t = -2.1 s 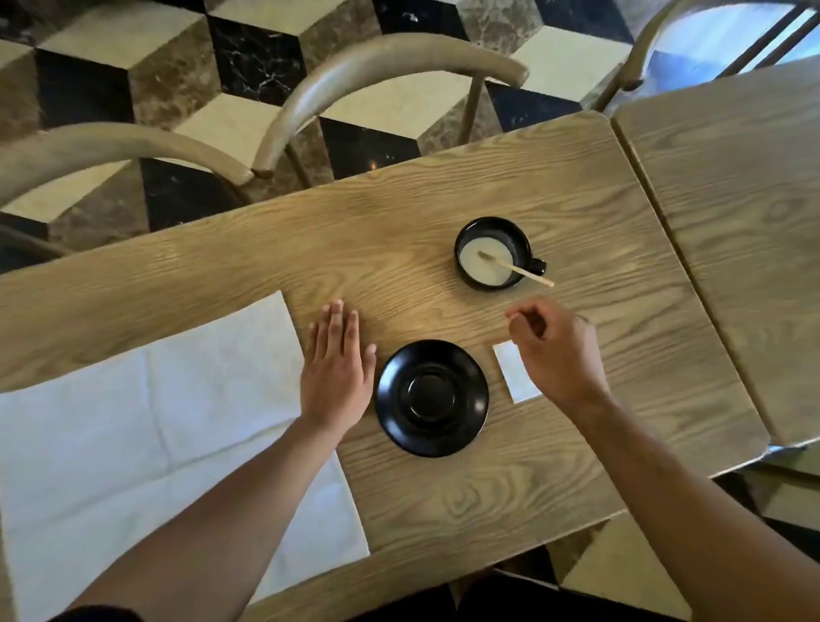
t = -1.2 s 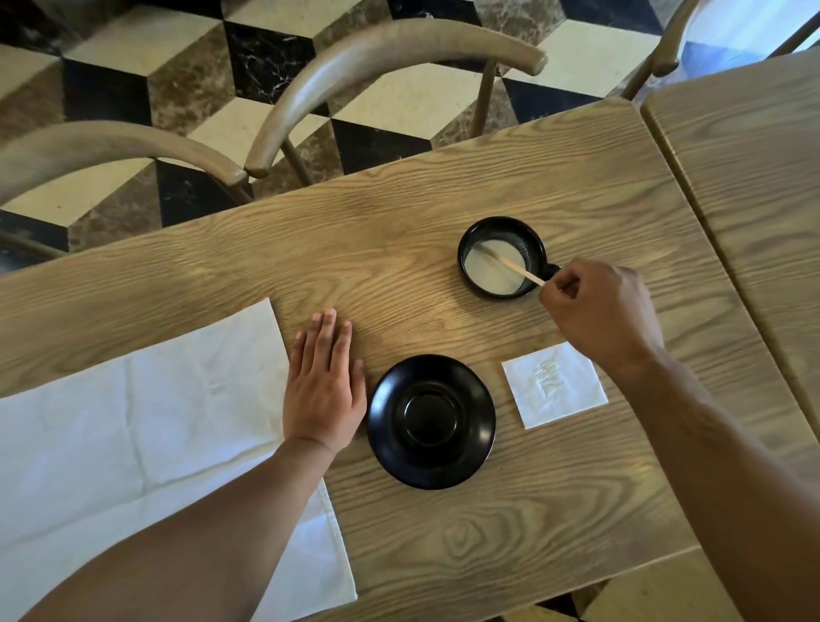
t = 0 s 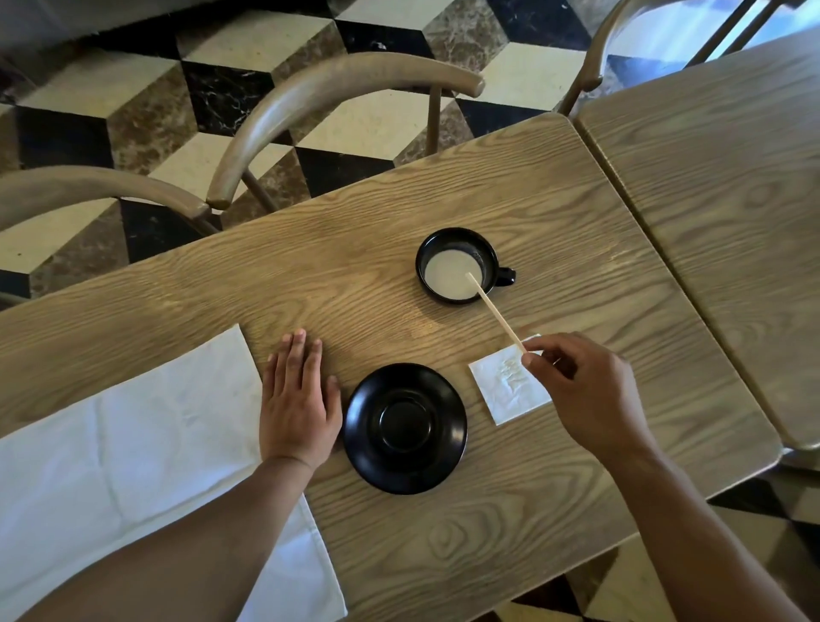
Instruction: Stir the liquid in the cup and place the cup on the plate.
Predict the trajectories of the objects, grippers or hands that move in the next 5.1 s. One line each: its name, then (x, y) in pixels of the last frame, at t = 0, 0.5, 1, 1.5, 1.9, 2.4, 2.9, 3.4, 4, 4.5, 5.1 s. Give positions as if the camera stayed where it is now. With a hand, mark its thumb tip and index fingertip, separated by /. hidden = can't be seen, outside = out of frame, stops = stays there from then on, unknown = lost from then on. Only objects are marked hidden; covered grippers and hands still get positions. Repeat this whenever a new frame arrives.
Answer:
wooden stir stick: (497, 314) (543, 404) (539, 413) (537, 416) stops
black cup: (456, 265) (456, 265) (456, 265) (456, 265) (456, 265) (456, 265) (455, 264) (447, 267) (420, 284) (404, 385) (396, 425)
right hand: (530, 361)/(528, 357) (568, 447)/(564, 442) (568, 452)/(562, 449) (559, 446)/(563, 455) (548, 381)/(543, 393) (520, 268)/(514, 273) (501, 267)/(495, 284) (492, 274)/(495, 296) (471, 288)/(479, 314) (460, 370)/(469, 396) (447, 403)/(461, 430)

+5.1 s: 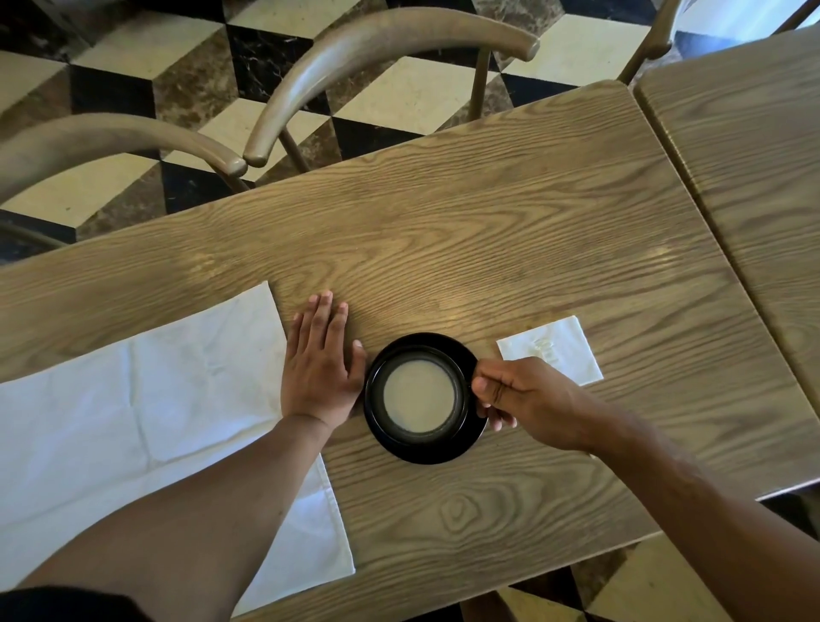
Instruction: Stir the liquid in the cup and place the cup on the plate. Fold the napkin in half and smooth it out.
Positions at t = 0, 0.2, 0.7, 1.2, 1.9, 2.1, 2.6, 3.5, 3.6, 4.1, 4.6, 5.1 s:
left hand: (353, 340)/(336, 304) (353, 341)/(336, 304) (352, 340)/(337, 305) (352, 341)/(336, 305) (351, 340)/(336, 305) (351, 341)/(335, 306) (353, 341)/(337, 306) (374, 527)/(364, 469) (384, 579)/(376, 512) outside outside outside
right hand: (473, 377)/(486, 406) (477, 377)/(489, 404) (478, 380)/(491, 406) (479, 377)/(489, 401) (475, 377)/(481, 397) (475, 377)/(470, 385) (492, 390)/(478, 370) (483, 542)/(474, 517) (483, 567)/(474, 543) outside outside outside

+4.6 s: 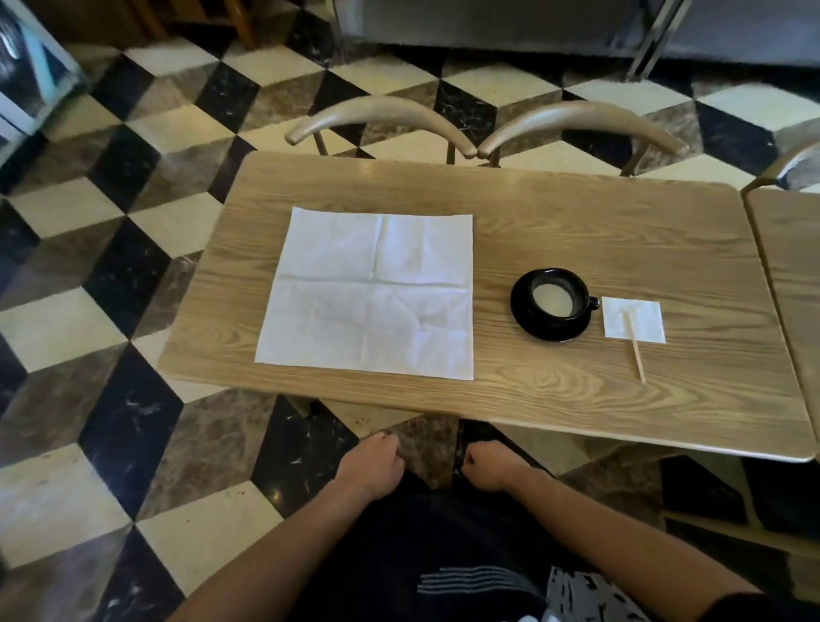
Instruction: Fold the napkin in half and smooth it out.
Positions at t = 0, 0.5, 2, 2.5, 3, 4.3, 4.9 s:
left hand: (397, 455)/(394, 458) (332, 419)/(333, 427) (307, 236)/(310, 223) (312, 241)/(306, 222) stops
right hand: (466, 464)/(470, 476) (406, 421)/(409, 435) (316, 233)/(325, 223) (319, 239)/(335, 222) (386, 242)/(406, 220) (375, 246)/(394, 224) (429, 238)/(455, 224)

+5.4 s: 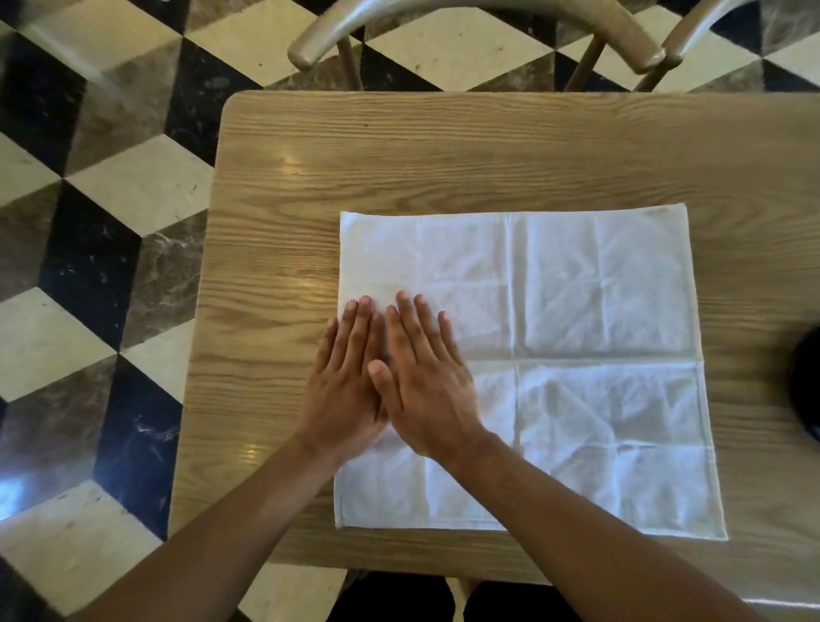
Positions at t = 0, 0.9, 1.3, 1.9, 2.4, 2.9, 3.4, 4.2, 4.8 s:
left hand: (391, 366)/(371, 315) (403, 371)/(370, 310) (402, 371)/(370, 312) (400, 374)/(369, 311) (411, 376)/(371, 311) (378, 445)/(370, 390) (387, 456)/(369, 390) (388, 450)/(370, 390) (386, 457)/(367, 391)
right hand: (381, 357)/(399, 307) (618, 352)/(657, 304) (440, 367)/(459, 316) (534, 357)/(562, 306) (609, 356)/(645, 306) (391, 439)/(400, 386) (531, 446)/(561, 389) (394, 446)/(401, 393) (599, 448)/(633, 392)

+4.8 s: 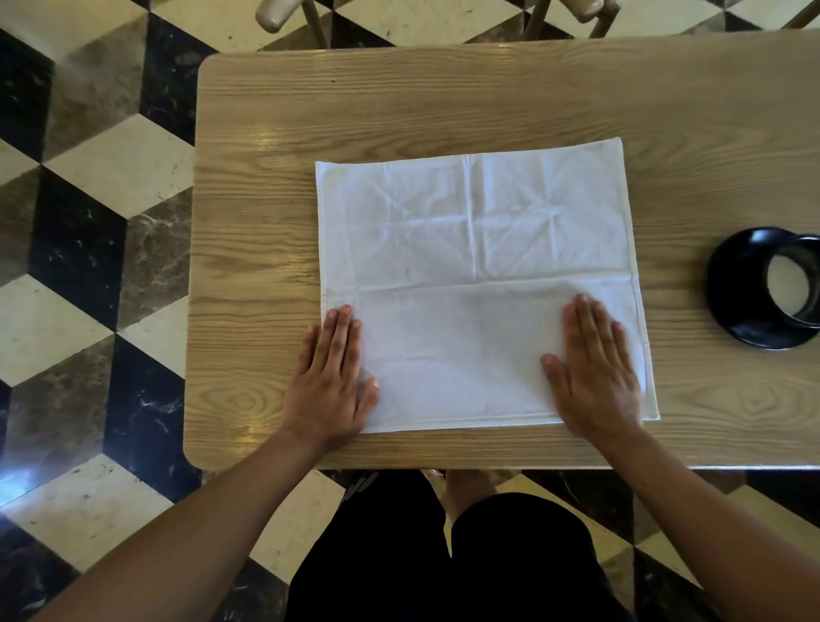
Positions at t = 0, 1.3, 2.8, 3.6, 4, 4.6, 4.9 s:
large white cloth napkin: (477, 283) (482, 288) (481, 252) (475, 227) (475, 229) (475, 231) (474, 224)
left hand: (369, 378)/(349, 322) (334, 434)/(328, 429) (299, 271)/(303, 284) (316, 169)/(315, 179) (323, 159)/(323, 176) (327, 162)/(318, 179) (317, 183)/(307, 179)
right hand: (550, 355)/(577, 307) (646, 427)/(641, 414) (671, 269)/(671, 265) (634, 170)/(631, 172) (628, 163)/(626, 161) (634, 168)/(629, 162) (600, 173)/(602, 162)

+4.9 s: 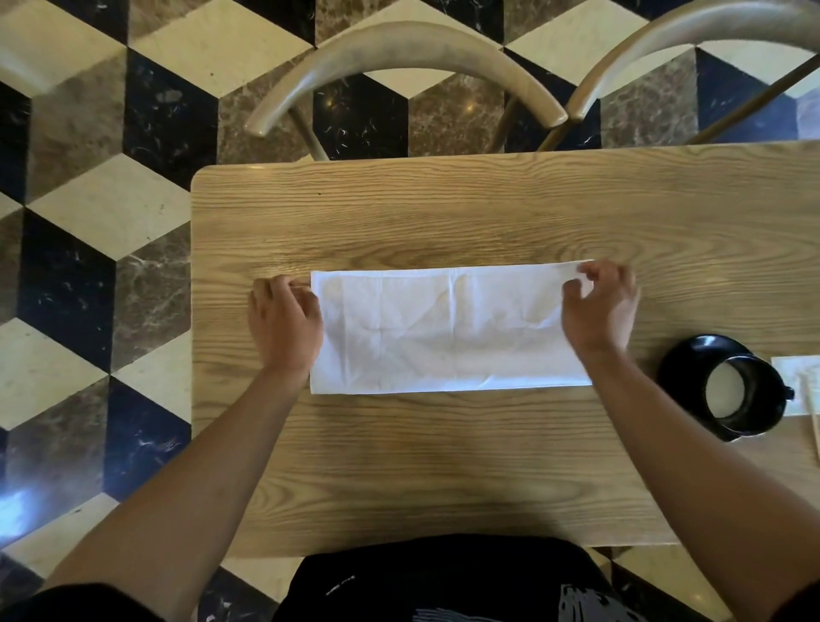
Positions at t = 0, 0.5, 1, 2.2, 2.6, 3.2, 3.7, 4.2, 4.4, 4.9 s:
left hand: (309, 299)/(299, 292) (348, 332)/(338, 291) (355, 336)/(336, 289) (356, 334)/(338, 289) (355, 334)/(337, 288) (359, 357)/(340, 306) (370, 355)/(361, 312) (377, 343)/(352, 300) (417, 322)/(398, 280) (380, 317)/(362, 276)
right hand: (565, 292)/(567, 276) (348, 320)/(356, 283) (467, 315)/(491, 273) (438, 345)/(464, 306) (531, 346)/(562, 306) (534, 338)/(567, 302) (437, 342)/(453, 299) (513, 319)/(540, 282) (451, 316)/(465, 275) (534, 303)/(556, 265)

